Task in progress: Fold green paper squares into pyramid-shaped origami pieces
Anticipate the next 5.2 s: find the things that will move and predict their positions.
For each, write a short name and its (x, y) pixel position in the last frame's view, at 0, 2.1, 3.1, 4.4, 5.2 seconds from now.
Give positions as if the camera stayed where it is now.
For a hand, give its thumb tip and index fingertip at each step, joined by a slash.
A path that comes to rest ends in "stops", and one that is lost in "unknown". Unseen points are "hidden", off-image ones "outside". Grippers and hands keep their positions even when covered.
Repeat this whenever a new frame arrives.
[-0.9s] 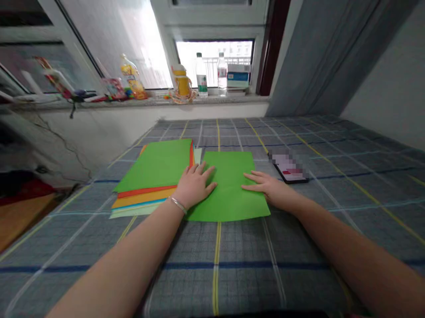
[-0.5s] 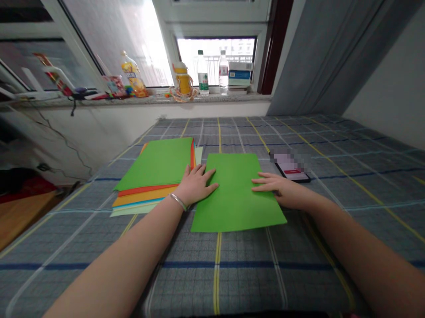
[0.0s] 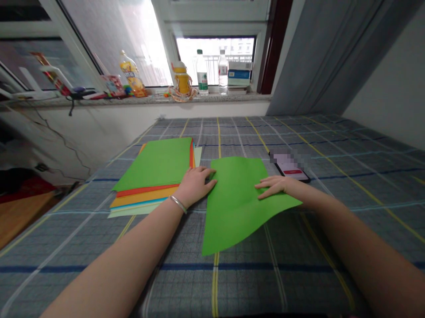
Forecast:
green paper sheet: (240, 196) (245, 185) (246, 185) (247, 185) (244, 188)
left hand: (216, 180)/(215, 171) (221, 181)/(217, 164) (220, 185)/(223, 169) (215, 167)/(217, 159) (214, 173)/(216, 168)

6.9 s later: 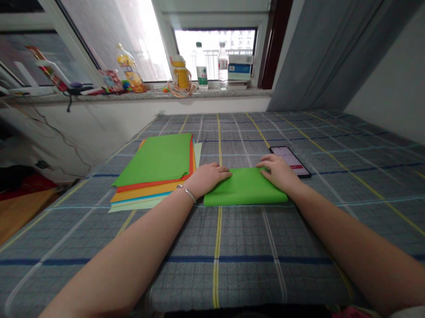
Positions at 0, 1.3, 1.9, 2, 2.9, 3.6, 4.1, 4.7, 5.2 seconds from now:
left hand: (222, 178)/(233, 176) (238, 188)/(237, 174) (243, 194)/(241, 173) (244, 199)/(242, 174) (230, 216)/(236, 179) (213, 219)/(221, 177) (214, 215)/(224, 176) (233, 213)/(242, 194) (241, 202)/(240, 199)
right hand: (262, 171)/(255, 168) (240, 192)/(239, 173) (239, 196)/(236, 174) (240, 202)/(236, 174) (263, 214)/(249, 175) (280, 211)/(264, 178) (275, 211)/(259, 181) (259, 213)/(245, 197) (255, 202)/(251, 202)

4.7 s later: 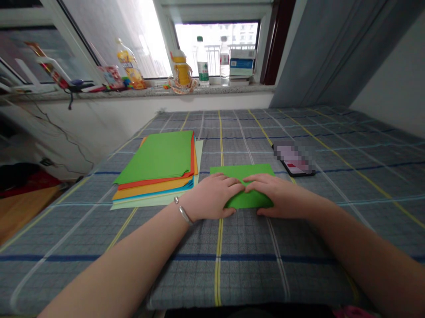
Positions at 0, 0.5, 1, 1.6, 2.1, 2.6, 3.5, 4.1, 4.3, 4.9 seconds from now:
green paper sheet: (244, 186) (244, 177) (242, 171) (241, 170) (239, 170) (233, 166) (238, 166) (237, 168) (239, 168) (244, 168)
left hand: (235, 211)/(243, 192) (243, 199)/(242, 197) (241, 188)/(239, 186) (239, 188)/(238, 187) (237, 183)/(235, 185) (228, 179)/(230, 180) (232, 181)/(237, 181) (236, 182)/(236, 183) (230, 179)/(230, 179) (210, 173)/(210, 172)
right hand: (261, 211)/(247, 194) (257, 199)/(253, 199) (246, 187)/(248, 189) (249, 186)/(250, 189) (254, 184)/(254, 187) (266, 179)/(266, 182) (255, 181)/(257, 182) (247, 185)/(251, 189) (252, 185)/(256, 189) (261, 186)/(266, 190)

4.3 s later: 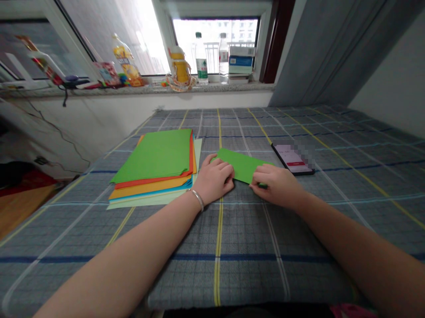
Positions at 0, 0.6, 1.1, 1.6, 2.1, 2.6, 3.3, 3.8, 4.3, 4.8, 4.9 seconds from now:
green paper sheet: (239, 167) (244, 167) (244, 169) (243, 168) (240, 165) (235, 163) (245, 176) (245, 176) (251, 176) (252, 171) (256, 171)
left hand: (230, 178)/(230, 178) (209, 171)/(210, 171) (213, 169)/(214, 167) (239, 182)/(240, 180) (234, 177)/(235, 175) (228, 176)/(231, 175) (231, 178)/(232, 175) (221, 173)/(214, 168) (223, 172)/(224, 156) unknown
right hand: (252, 184)/(257, 188) (262, 185)/(267, 188) (264, 184)/(264, 187) (252, 186)/(252, 188) (261, 184)/(262, 188) (264, 185)/(264, 185) (272, 188)/(259, 184) (272, 187)/(263, 189) (269, 181)/(268, 181) (264, 175)/(263, 177) (267, 171)/(265, 171)

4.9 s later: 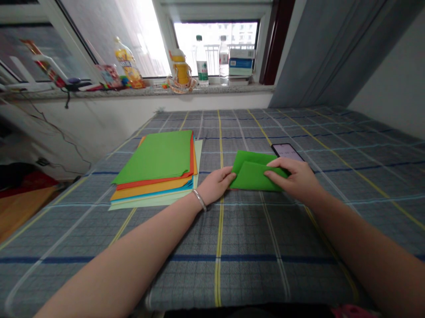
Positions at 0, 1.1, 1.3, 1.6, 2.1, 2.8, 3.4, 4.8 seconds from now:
green paper sheet: (256, 172) (259, 175) (259, 175) (256, 179) (254, 181) (250, 177) (245, 174) (246, 183)
left hand: (237, 176)/(242, 177) (240, 182)/(246, 181) (241, 177)/(249, 176) (242, 170)/(247, 168) (239, 166)/(248, 167) (226, 161)/(236, 164) (220, 159)/(229, 161) (228, 173)/(238, 170)
right hand: (266, 172)/(265, 173) (267, 161)/(263, 162) (266, 162)/(262, 163) (259, 166)/(255, 165) (255, 168)/(252, 167) (259, 164)/(253, 161) (264, 160)/(260, 156) (262, 171)/(255, 172)

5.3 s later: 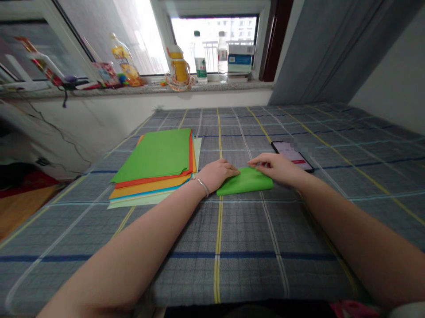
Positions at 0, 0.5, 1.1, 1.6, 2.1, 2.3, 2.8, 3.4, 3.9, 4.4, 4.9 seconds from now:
green paper sheet: (244, 180) (244, 184) (245, 183) (244, 184) (244, 183) (244, 183) (244, 182) (244, 176) (242, 173) (239, 167) (240, 166)
left hand: (231, 175)/(240, 174) (237, 175)/(239, 177) (242, 185)/(240, 175) (245, 198)/(242, 171) (231, 199)/(233, 174) (224, 200)/(228, 172) (233, 201)/(227, 172) (242, 191)/(238, 189) (244, 180)/(238, 182) (230, 170)/(228, 172) (228, 169)/(228, 171)
right hand: (257, 169)/(247, 167) (241, 178)/(239, 171) (239, 193)/(239, 170) (245, 200)/(243, 168) (258, 199)/(253, 167) (261, 198)/(255, 168) (262, 198)/(251, 177) (254, 191)/(252, 193) (248, 179)/(249, 185) (260, 175)/(261, 178) (263, 175)/(266, 176)

